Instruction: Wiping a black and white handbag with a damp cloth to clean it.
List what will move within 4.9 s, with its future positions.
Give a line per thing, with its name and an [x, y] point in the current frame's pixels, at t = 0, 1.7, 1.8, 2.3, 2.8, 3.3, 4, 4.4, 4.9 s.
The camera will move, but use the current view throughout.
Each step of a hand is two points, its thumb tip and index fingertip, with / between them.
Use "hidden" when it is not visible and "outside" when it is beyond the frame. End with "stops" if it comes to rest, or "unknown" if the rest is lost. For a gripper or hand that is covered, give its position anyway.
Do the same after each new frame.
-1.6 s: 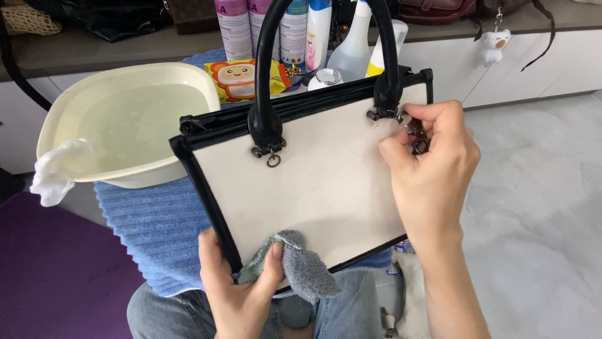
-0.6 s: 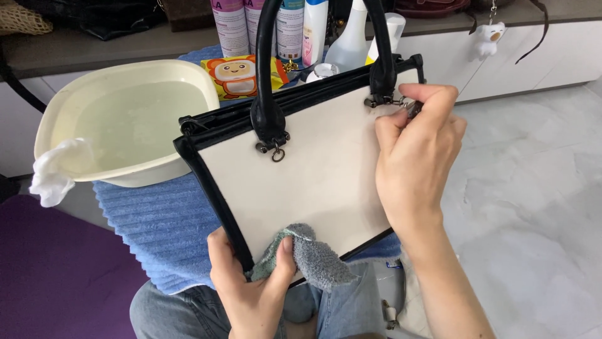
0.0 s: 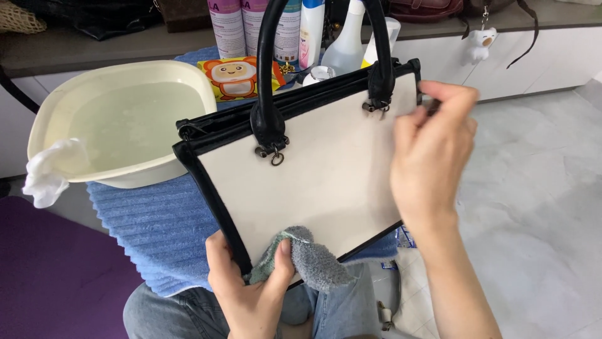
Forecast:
black and white handbag: [306, 179] [302, 160] [304, 157] [308, 172] stops
green and grey cloth: [306, 258] [283, 245] [270, 239] [321, 185] [408, 153] [393, 151] [371, 135] [303, 155] [374, 147]
left hand: [286, 242]/[246, 237] [264, 222]/[226, 215] [260, 221]/[226, 212] [230, 230]/[231, 218] [232, 229]/[231, 216] [234, 229]/[231, 217] [233, 228]/[230, 213] [229, 225]/[229, 213] [224, 225]/[233, 215]
right hand: [425, 117]/[433, 91] [420, 215]/[382, 196] [297, 271]/[288, 263] [359, 181]/[359, 155] [460, 157]/[437, 138] [387, 160]/[415, 172] [350, 196]/[348, 131] [283, 230]/[268, 167] [364, 164]/[361, 121]

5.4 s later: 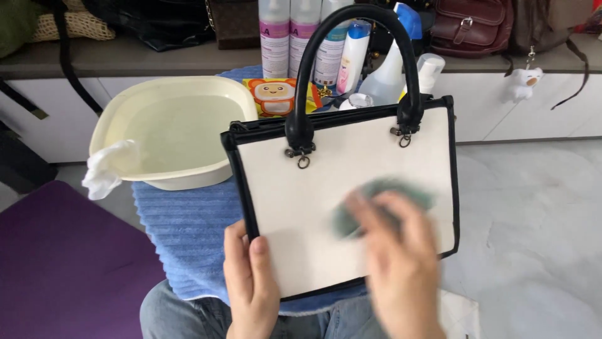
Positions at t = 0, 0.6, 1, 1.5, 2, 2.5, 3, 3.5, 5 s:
green and grey cloth: [378, 205] [266, 169] [287, 230] [420, 197] [316, 264] [356, 227] [427, 204] [445, 126] [362, 175]
left hand: [256, 241]/[264, 229] [245, 254]/[254, 207] [240, 253]/[259, 226] [260, 240]/[266, 234] [247, 235]/[264, 230] [257, 250]/[257, 241] [259, 251]/[250, 234] [261, 248]/[268, 242] [262, 252]/[268, 264]
right hand: [369, 231]/[355, 200] [242, 226]/[231, 168] [269, 277]/[254, 236] [405, 233]/[436, 184] [304, 304]/[289, 260] [327, 247]/[347, 209] [421, 210]/[460, 168] [462, 117]/[463, 82] [347, 182]/[329, 141]

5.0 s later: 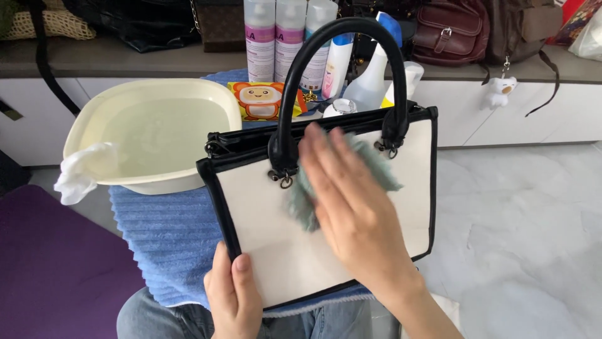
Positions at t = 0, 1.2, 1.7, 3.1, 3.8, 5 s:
black and white handbag: [325, 207] [337, 217] [337, 223] [334, 216] [342, 216] [334, 218]
green and grey cloth: [339, 179] [544, 121] [328, 169] [377, 268] [378, 260] hidden
left hand: [241, 256]/[249, 268] [242, 257]/[245, 273] [245, 260]/[252, 264] [242, 260]/[241, 281] [245, 250]/[243, 273] [251, 258]/[246, 275]
right hand: [325, 185]/[307, 145] [570, 117]/[565, 103] [327, 171]/[303, 149] [401, 291]/[387, 281] [398, 285]/[367, 247] [443, 198]/[438, 184]

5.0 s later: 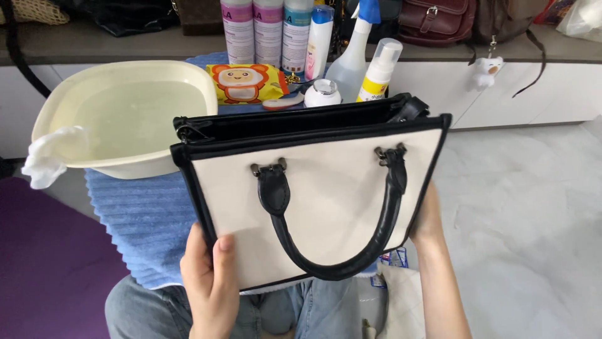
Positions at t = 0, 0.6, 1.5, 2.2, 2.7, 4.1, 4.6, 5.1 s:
black and white handbag: [310, 198] [412, 134] [320, 138] [309, 130] [296, 126] [255, 124] [272, 131] [305, 138]
green and grey cloth: hidden hidden [382, 210] [308, 224] [282, 234] [271, 167] [330, 206] [325, 237]
left hand: [224, 238]/[220, 256] [277, 108]/[269, 99] [332, 173]/[319, 147] [290, 178]/[292, 148] [276, 181]/[281, 151] [238, 190]/[234, 168] [248, 190]/[243, 168] [270, 182]/[257, 139]
right hand: [420, 175]/[416, 161] [471, 171]/[468, 180] [389, 215]/[399, 184] [303, 243]/[295, 233] [291, 245]/[285, 222] [294, 171]/[298, 155] [338, 216]/[353, 220] [331, 247]/[337, 244]

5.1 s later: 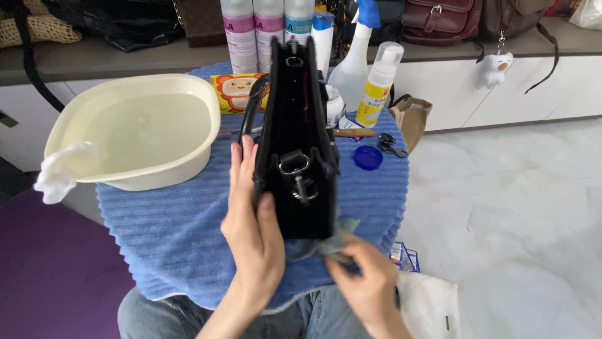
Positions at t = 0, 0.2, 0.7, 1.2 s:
black and white handbag: [296, 146] [287, 146] [300, 186] [300, 178]
green and grey cloth: [325, 243] [309, 257] [324, 269] [253, 242]
left hand: [262, 190]/[249, 148] [232, 178]/[233, 160] [200, 187]/[212, 185] [199, 191]/[210, 177]
right hand: [331, 253]/[336, 249] [326, 263]/[322, 262] [343, 266]/[350, 266] [244, 273]/[238, 256]

